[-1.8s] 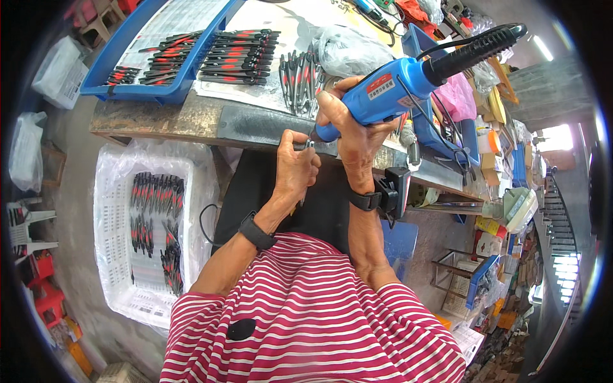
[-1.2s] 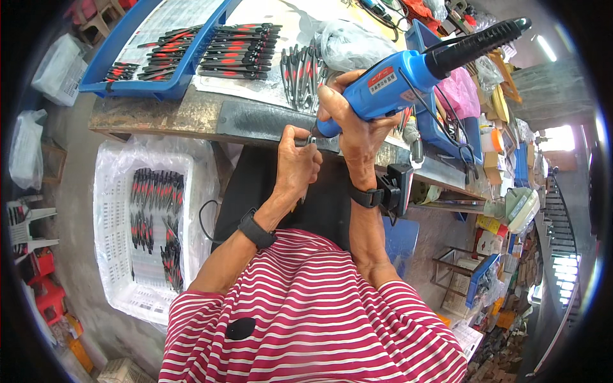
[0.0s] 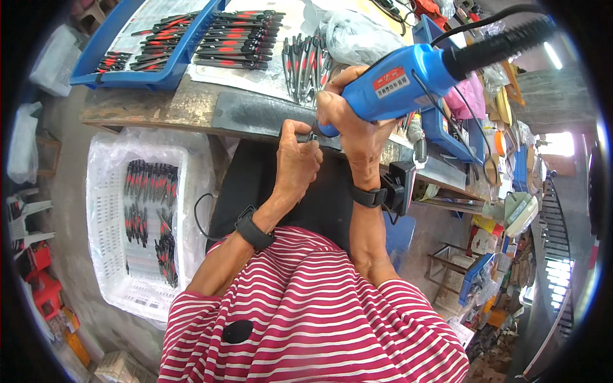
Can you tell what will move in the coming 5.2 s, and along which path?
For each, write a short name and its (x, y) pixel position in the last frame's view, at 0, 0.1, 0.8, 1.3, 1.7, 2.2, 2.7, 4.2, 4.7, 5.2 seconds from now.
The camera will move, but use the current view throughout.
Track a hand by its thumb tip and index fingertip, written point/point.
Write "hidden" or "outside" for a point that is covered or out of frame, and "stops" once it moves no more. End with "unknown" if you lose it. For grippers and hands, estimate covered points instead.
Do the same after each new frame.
blue electric rotary tool: (397, 84) (393, 82) (382, 76) (418, 102) (411, 102) (408, 106) (407, 108) (416, 103) (426, 106) (428, 104)
black and red tweezers: (306, 161) (307, 161) (305, 162) (297, 153) (297, 62) (298, 60) hidden hidden hidden hidden
black and red tweezers: hidden hidden hidden hidden hidden hidden (238, 46) (303, 168) stops
left hand: (316, 143)/(307, 132) (315, 145)/(306, 134) (316, 142)/(306, 129) (305, 139)/(298, 116) (300, 62)/(297, 41) (304, 61)/(302, 53) (241, 46)/(255, 36) (310, 136)/(316, 129) (313, 141)/(308, 125) (315, 141)/(306, 130)
right hand: (323, 97)/(333, 89) (319, 97)/(327, 90) (313, 91)/(326, 87) (357, 97)/(373, 88) (357, 97)/(370, 90) (352, 102)/(368, 92) (351, 104)/(367, 93) (360, 97)/(372, 89) (365, 93)/(376, 85) (358, 91)/(370, 83)

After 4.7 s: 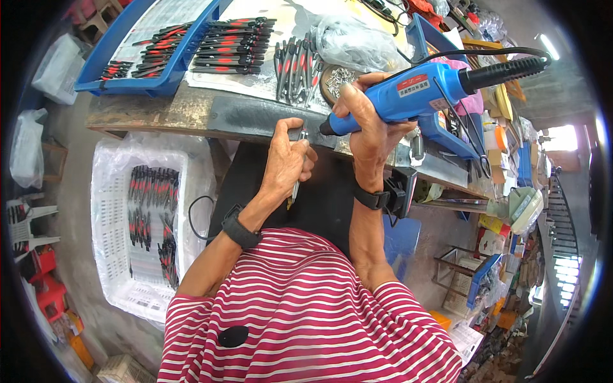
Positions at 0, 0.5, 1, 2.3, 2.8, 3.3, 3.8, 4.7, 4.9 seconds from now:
blue electric rotary tool: (410, 95) (410, 92) (405, 88) (388, 80) (399, 83) (394, 80) (393, 77) (364, 66) (383, 78)
right hand: (347, 87)/(359, 78) (339, 84)/(351, 76) (335, 83)/(347, 74) (317, 86)/(330, 82) (327, 83)/(339, 75) (321, 86)/(330, 77) (316, 87)/(327, 79) (297, 82)/(312, 76) (316, 86)/(330, 75)

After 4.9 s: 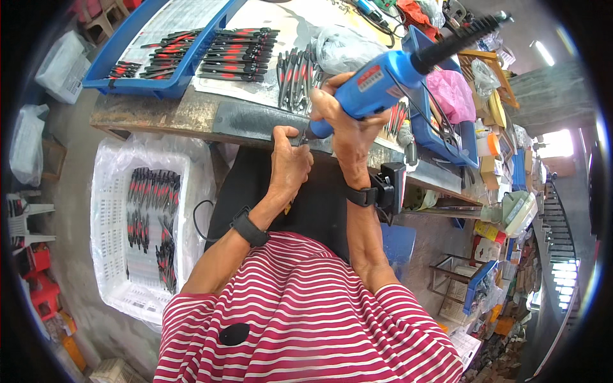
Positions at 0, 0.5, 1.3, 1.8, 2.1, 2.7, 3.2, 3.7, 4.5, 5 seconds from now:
blue electric rotary tool: (377, 86) (395, 109) (397, 115) (397, 116) (399, 118) (398, 120) (397, 112) (403, 109) (407, 104) (404, 102)
black and red tweezers: (295, 171) (290, 141) (276, 75) (267, 78) stops
black and red tweezers: hidden hidden hidden hidden (235, 65) (234, 63) (274, 100) (299, 170) stops
left hand: (307, 145)/(296, 135) (297, 128)/(293, 111) (291, 82)/(282, 62) (236, 74)/(248, 65) (246, 75)/(255, 66) (242, 68)/(252, 56) (293, 91)/(288, 80) (314, 148)/(315, 139) (311, 150)/(305, 139) (310, 151)/(305, 140)
right hand: (317, 93)/(330, 83) (345, 102)/(359, 96) (344, 107)/(362, 96) (345, 108)/(359, 97) (346, 108)/(361, 100) (340, 111)/(363, 96) (343, 105)/(358, 96) (348, 101)/(362, 92) (341, 97)/(357, 85) (340, 95)/(354, 84)

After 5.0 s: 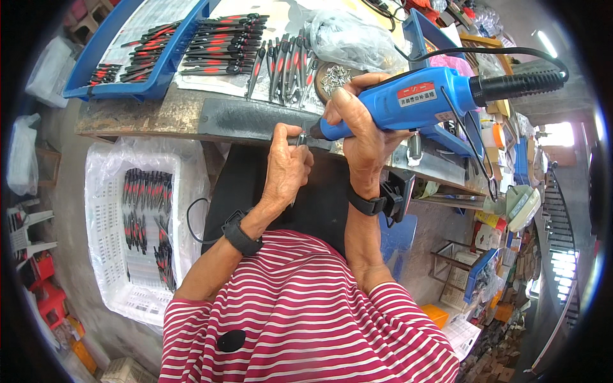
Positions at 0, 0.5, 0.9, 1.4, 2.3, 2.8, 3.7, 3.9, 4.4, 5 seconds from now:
blue electric rotary tool: (414, 100) (411, 100) (408, 92) (401, 85) (402, 89) (401, 89) (379, 68) (374, 72) (407, 97) (384, 92)
black and red tweezers: (297, 168) (295, 167) (295, 166) (297, 168) (298, 168) (297, 170) (298, 168) (297, 167) (291, 170) (262, 72)
left hand: (306, 148)/(300, 136) (306, 148)/(300, 135) (307, 145)/(300, 135) (305, 147)/(300, 136) (306, 146)/(299, 135) (308, 141)/(300, 135) (303, 150)/(298, 137) (303, 147)/(297, 135) (299, 143)/(293, 131) (268, 62)/(259, 58)
right hand: (338, 91)/(355, 77) (327, 110)/(347, 84) (327, 94)/(340, 82) (320, 94)/(337, 84) (325, 88)/(338, 79) (321, 90)/(334, 81) (306, 87)/(318, 78) (302, 90)/(317, 85) (334, 90)/(353, 81) (322, 91)/(341, 81)

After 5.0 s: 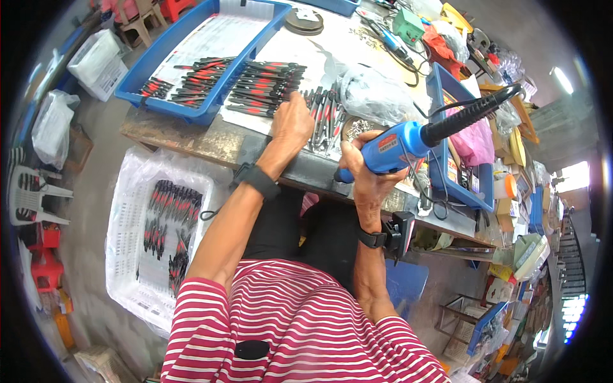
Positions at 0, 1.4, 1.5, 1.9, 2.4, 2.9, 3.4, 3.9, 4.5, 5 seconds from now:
blue electric rotary tool: (395, 147) (401, 153) (402, 153) (404, 153) (425, 159) (424, 157) (420, 156) (415, 154) (416, 152) (414, 140)
black and red tweezers: hidden (271, 67) (270, 69) (303, 169) (311, 209) stops
left hand: (303, 110)/(296, 105) (264, 81)/(272, 73) (264, 76)/(270, 66) (315, 156)/(316, 155) (325, 191)/(328, 182) (323, 188)/(321, 173) (323, 188)/(320, 178) stops
right hand: (344, 144)/(360, 137) (347, 147)/(364, 137) (347, 147)/(364, 138) (355, 146)/(369, 135) (370, 146)/(383, 138) (362, 145)/(378, 136) (356, 145)/(371, 134) (351, 145)/(366, 137) (354, 142)/(365, 137) (362, 129)/(371, 128)

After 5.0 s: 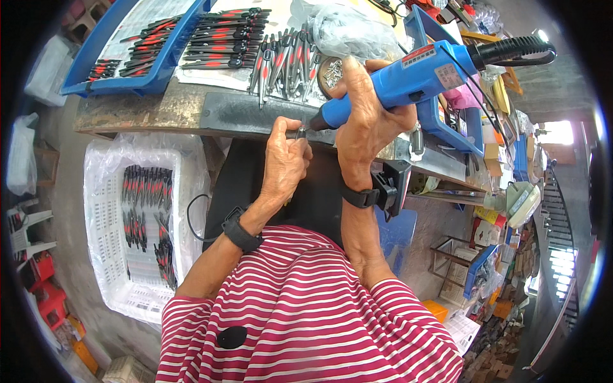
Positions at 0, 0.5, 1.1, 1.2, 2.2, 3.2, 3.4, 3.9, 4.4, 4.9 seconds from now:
blue electric rotary tool: (415, 78) (398, 80) (406, 91) (408, 91) (390, 81) (394, 82) (390, 81) (368, 72) (392, 87) (397, 97)
black and red tweezers: (296, 163) (295, 163) (297, 162) (297, 162) (295, 164) (295, 164) (297, 161) (297, 161) (297, 160) (271, 93)
left hand: (303, 140)/(301, 130) (305, 140)/(300, 130) (305, 139)/(301, 130) (305, 139)/(301, 130) (307, 136)/(300, 126) (309, 133)/(299, 130) (307, 139)/(301, 131) (305, 139)/(302, 130) (306, 139)/(299, 127) (274, 81)/(274, 65)
right hand: (351, 65)/(360, 64) (317, 95)/(330, 75) (329, 91)/(320, 91) (329, 91)/(320, 90) (314, 85)/(332, 72) (313, 84)/(333, 68) (308, 86)/(324, 76) (296, 91)/(313, 82) (315, 84)/(335, 75) (337, 91)/(357, 79)

